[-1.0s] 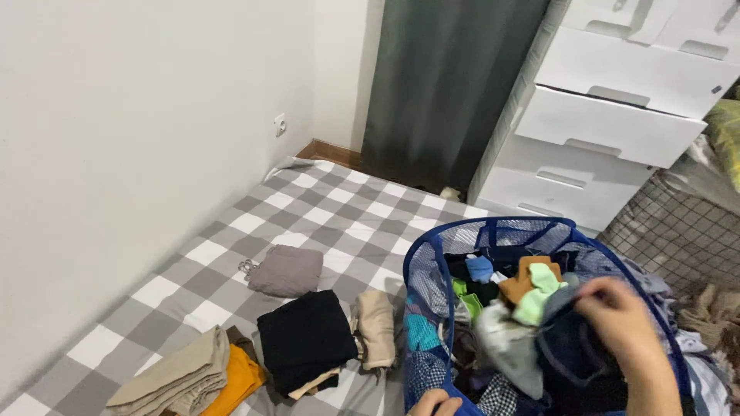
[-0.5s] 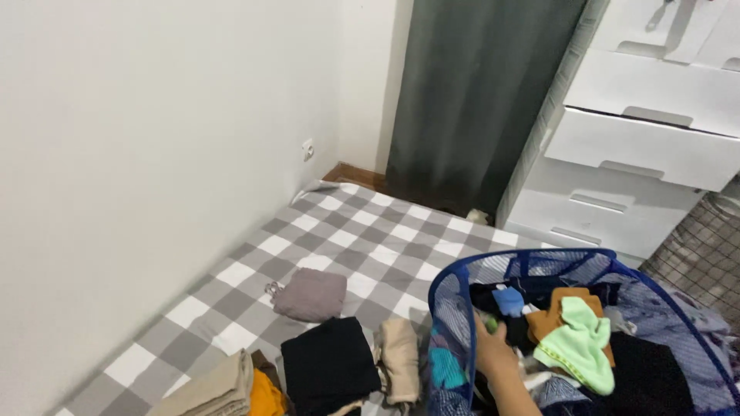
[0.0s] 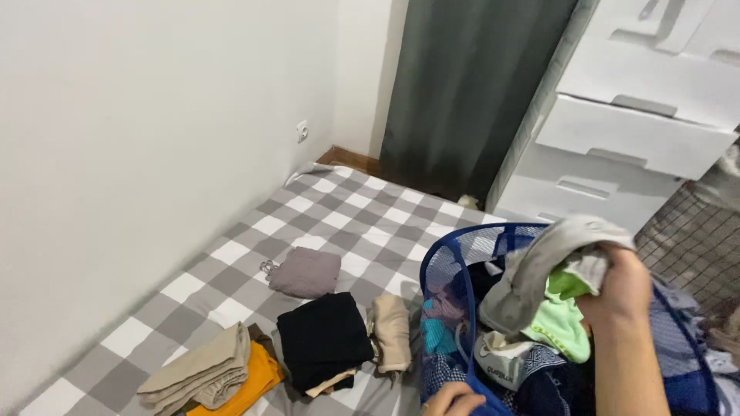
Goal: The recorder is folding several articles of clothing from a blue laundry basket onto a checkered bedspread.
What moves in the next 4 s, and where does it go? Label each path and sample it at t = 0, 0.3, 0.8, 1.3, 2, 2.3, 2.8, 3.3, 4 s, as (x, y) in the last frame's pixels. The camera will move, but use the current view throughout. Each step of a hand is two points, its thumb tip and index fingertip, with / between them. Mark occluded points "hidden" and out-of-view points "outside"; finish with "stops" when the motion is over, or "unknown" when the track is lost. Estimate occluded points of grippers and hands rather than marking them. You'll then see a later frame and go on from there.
gray printed baby pants with green cuffs: (549, 263) (526, 292) (308, 334) (328, 362) (350, 344) (353, 320) (365, 314) (363, 323) (362, 342)
left hand: (473, 411)/(478, 402) outside/(448, 391) (353, 306)/(344, 287) (347, 298)/(319, 263) (322, 276)/(335, 261) (313, 232)/(302, 237) (390, 240)/(375, 221) (337, 246)/(354, 218) (365, 329)/(369, 284)
right hand: (607, 234)/(589, 227) (603, 240)/(563, 219) (380, 350)/(367, 299) (352, 355)/(351, 292) (432, 296)/(438, 290) (450, 258)/(455, 257) (386, 246)/(378, 220) (428, 254)/(414, 246) (409, 299)/(409, 276)

